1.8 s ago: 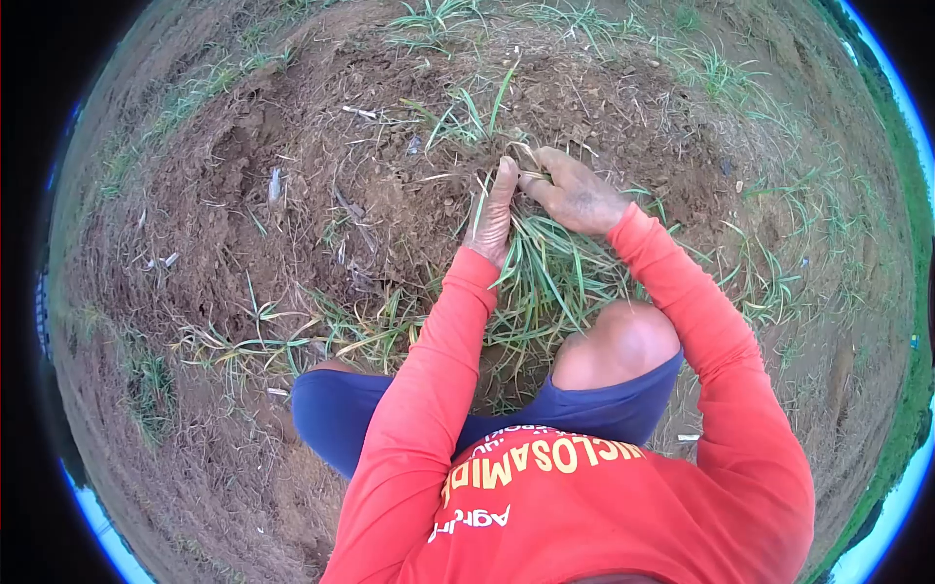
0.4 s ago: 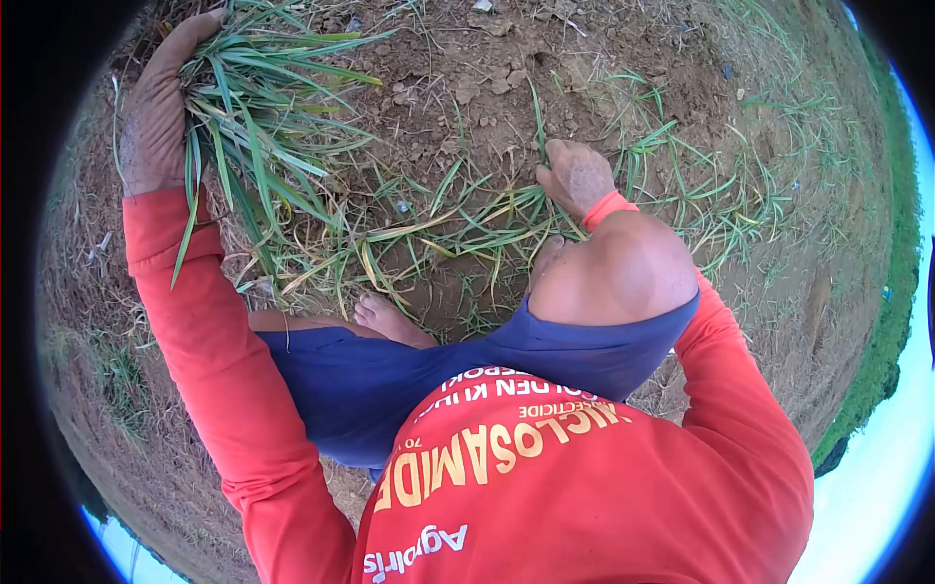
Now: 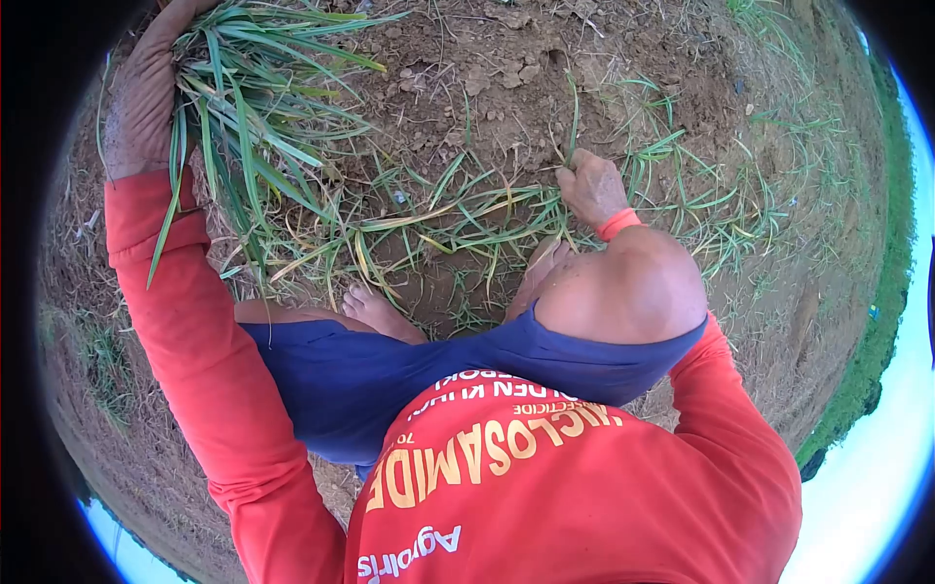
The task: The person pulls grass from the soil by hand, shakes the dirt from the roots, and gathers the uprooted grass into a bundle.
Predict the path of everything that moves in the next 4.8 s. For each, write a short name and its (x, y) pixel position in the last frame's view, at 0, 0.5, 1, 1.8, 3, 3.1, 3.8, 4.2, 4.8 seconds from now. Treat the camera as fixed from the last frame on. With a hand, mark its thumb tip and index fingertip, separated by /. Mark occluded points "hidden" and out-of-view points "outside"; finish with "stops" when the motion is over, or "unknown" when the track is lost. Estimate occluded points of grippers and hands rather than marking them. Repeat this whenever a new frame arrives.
large bundle of grass: (245, 91) (267, 72) (275, 54) (264, 72) (465, 100) (434, 70) (353, 61) (331, 68) (373, 62)
left hand: (189, 26)/outside (222, 3)/outside outside (205, 11)/outside (461, 25)/(464, 29) outside/(440, 6) outside outside outside/(390, 4)
right hand: (563, 167)/(573, 170) (631, 147)/(643, 159) (540, 191)/(563, 184) (603, 186)/(606, 185) (619, 103)/(598, 72) (674, 108)/(662, 98) (639, 156)/(634, 169) (662, 177)/(657, 192) (707, 143)/(703, 152)

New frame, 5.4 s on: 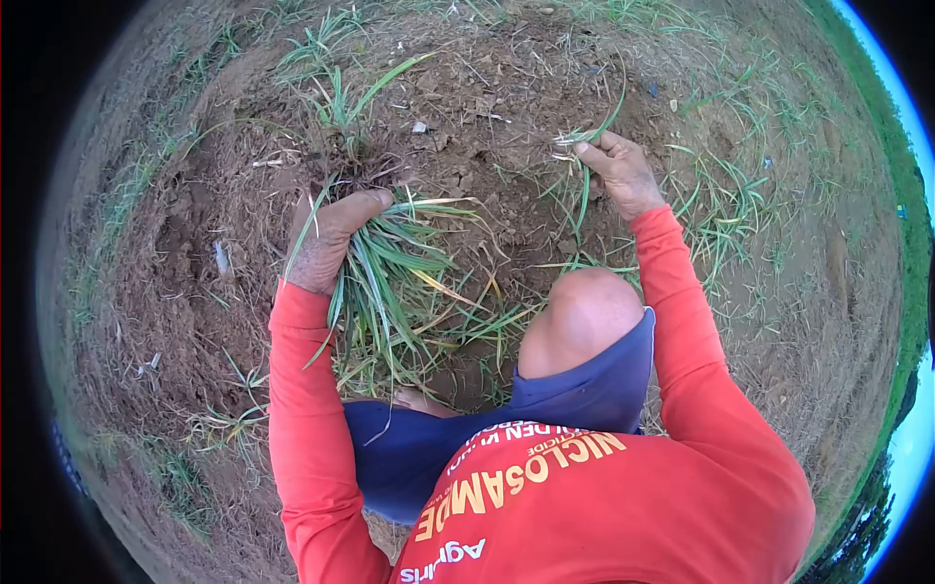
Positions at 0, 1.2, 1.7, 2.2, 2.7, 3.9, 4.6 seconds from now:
large bundle of grass: (380, 245) (354, 235) (348, 239) (342, 249) (335, 245) (405, 236) (331, 231)
left hand: (377, 202)/(382, 199) (349, 195)/(348, 186) (346, 196)/(346, 191) (344, 200)/(337, 175) (334, 198)/(330, 179) (397, 179)/(408, 169) (320, 184)/(324, 167)
right hand: (578, 147)/(576, 158) (572, 170)/(579, 174) (614, 153)/(609, 162) (592, 141)/(589, 129) (583, 140)/(588, 141) (423, 155)/(422, 151) (618, 188)/(623, 195)

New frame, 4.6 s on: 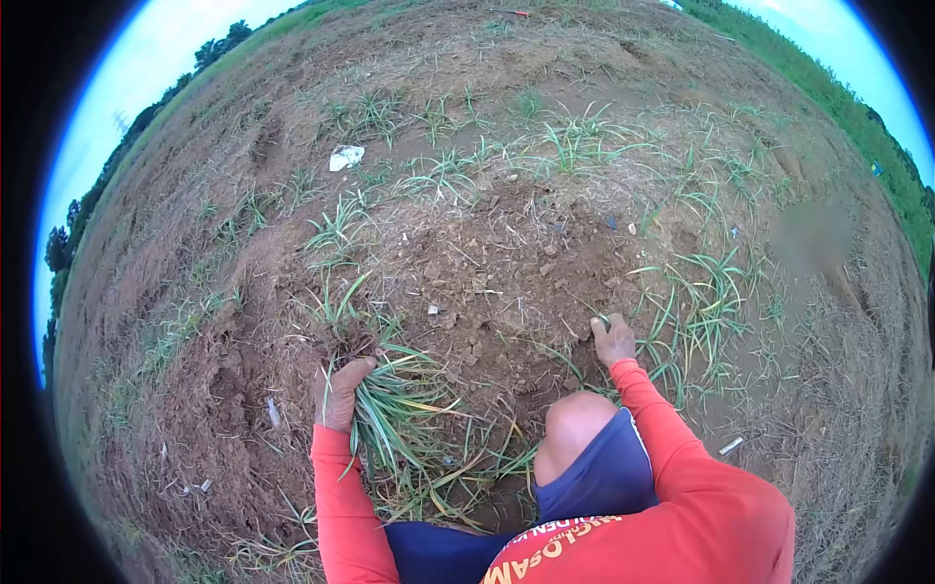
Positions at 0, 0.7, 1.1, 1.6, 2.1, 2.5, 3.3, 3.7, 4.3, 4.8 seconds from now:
left hand: (369, 364)/(368, 351) (351, 372)/(347, 356) (356, 364)/(363, 359) (355, 369)/(362, 368) (360, 362)/(364, 361) (359, 363)/(359, 353) (340, 366)/(348, 367) (337, 367)/(345, 369) (345, 360)/(353, 362) (347, 356)/(357, 360)
right hand: (599, 323)/(605, 326) (592, 316)/(596, 314) (601, 314)/(603, 313) (616, 304)/(619, 306) (646, 273)/(646, 283) (635, 309)/(636, 308) (662, 277)/(663, 277) (671, 267)/(675, 267) (671, 262)/(679, 264) (702, 247)/(710, 246)

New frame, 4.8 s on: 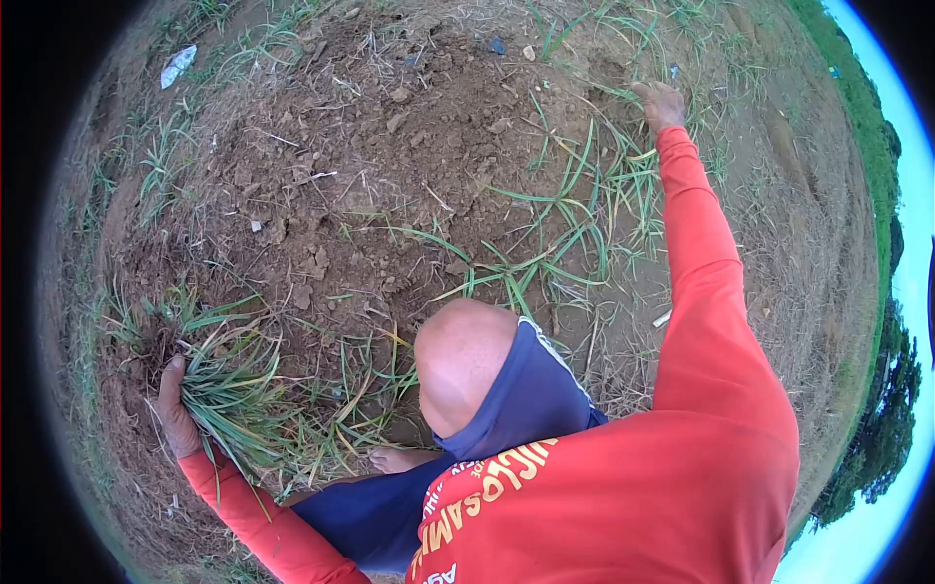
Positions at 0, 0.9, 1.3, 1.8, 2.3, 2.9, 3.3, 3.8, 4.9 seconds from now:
large bundle of grass: (216, 387) hidden hidden (212, 386) (210, 388) (205, 390) (182, 402) (177, 431) (271, 547)
grass tuft with roots: (552, 38) (552, 38) (553, 51) (556, 51) (609, 48) (575, 44) (423, 8) (134, 263) hidden
right hand: (635, 83)/(647, 83) (592, 50)/(595, 57) (532, 65)/(540, 59) (541, 62)/(553, 64) (598, 49)/(607, 56) (556, 47)/(574, 52) (421, 22)/(419, 28) (141, 284)/(164, 268) (191, 346)/(196, 337)

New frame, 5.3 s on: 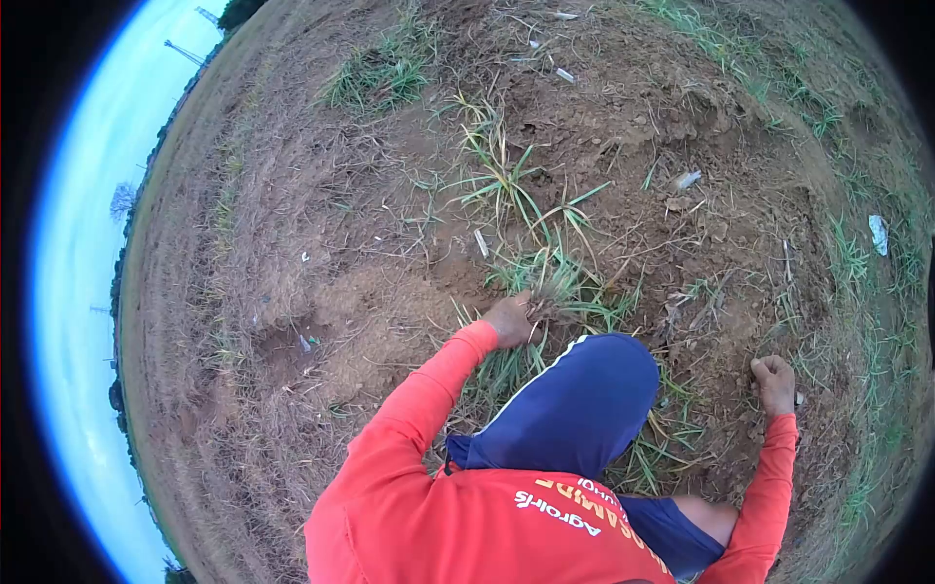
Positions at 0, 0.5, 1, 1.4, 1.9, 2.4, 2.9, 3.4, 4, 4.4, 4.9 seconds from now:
large bundle of grass: (529, 314) (327, 68) (359, 83) stops
small bunch of grass: (570, 207) (570, 207) (570, 207) (570, 207) (570, 207) (567, 206) (560, 207) (555, 183) (551, 202) (561, 208) (564, 201)
left hand: (537, 335)/(534, 299) (389, 78)/(376, 63) (548, 266)/(545, 259) (537, 266)/(534, 263) (559, 216)/(546, 210) (571, 209)/(552, 207) (566, 211)/(552, 213) (570, 186)/(559, 186) (561, 194)/(548, 199) (567, 213)/(554, 208) (567, 211)/(552, 207)
right hand: (756, 360)/(758, 368) (755, 364)/(760, 371) (776, 398)/(778, 391) (764, 395)/(771, 391) stops

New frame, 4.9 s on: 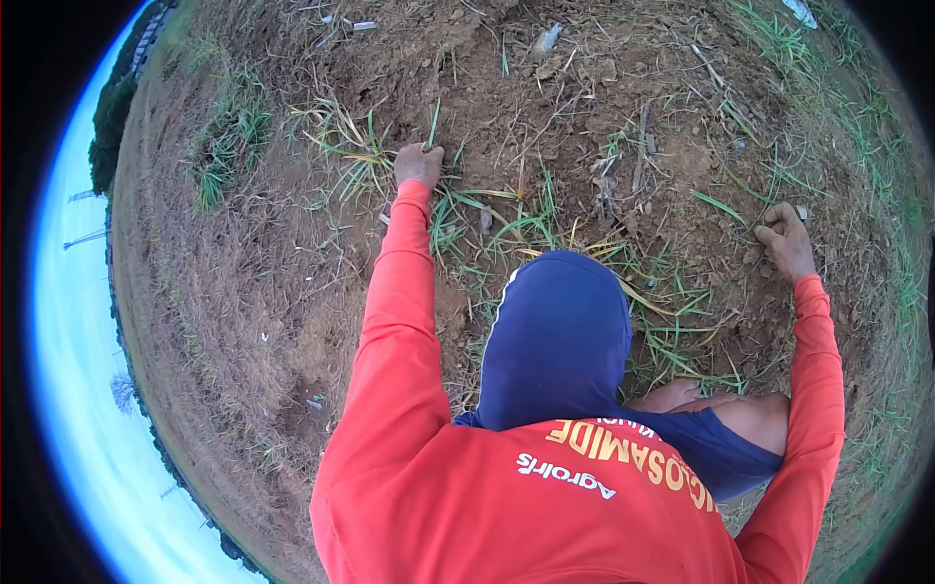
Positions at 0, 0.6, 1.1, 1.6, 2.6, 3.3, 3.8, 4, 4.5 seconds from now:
small bunch of grass: (432, 139) (404, 138) (386, 156) (435, 183) (448, 179) (384, 171) (426, 176) (456, 173) (507, 183)
left hand: (440, 147)/(426, 152) (410, 153)/(401, 148) (407, 156)/(408, 160) (456, 185)/(436, 187) (452, 194)/(442, 199) (406, 167)/(403, 171) (426, 169)/(432, 167) (481, 180)/(479, 178) (525, 191)/(523, 203)
right hand: (761, 231)/(768, 223) (758, 237)/(766, 229) (759, 229)/(767, 222) (765, 233)/(775, 228) (771, 246)/(775, 239) (771, 240)/(773, 243) (770, 239)/(773, 241) (761, 241)/(765, 235) (623, 236)/(633, 257)

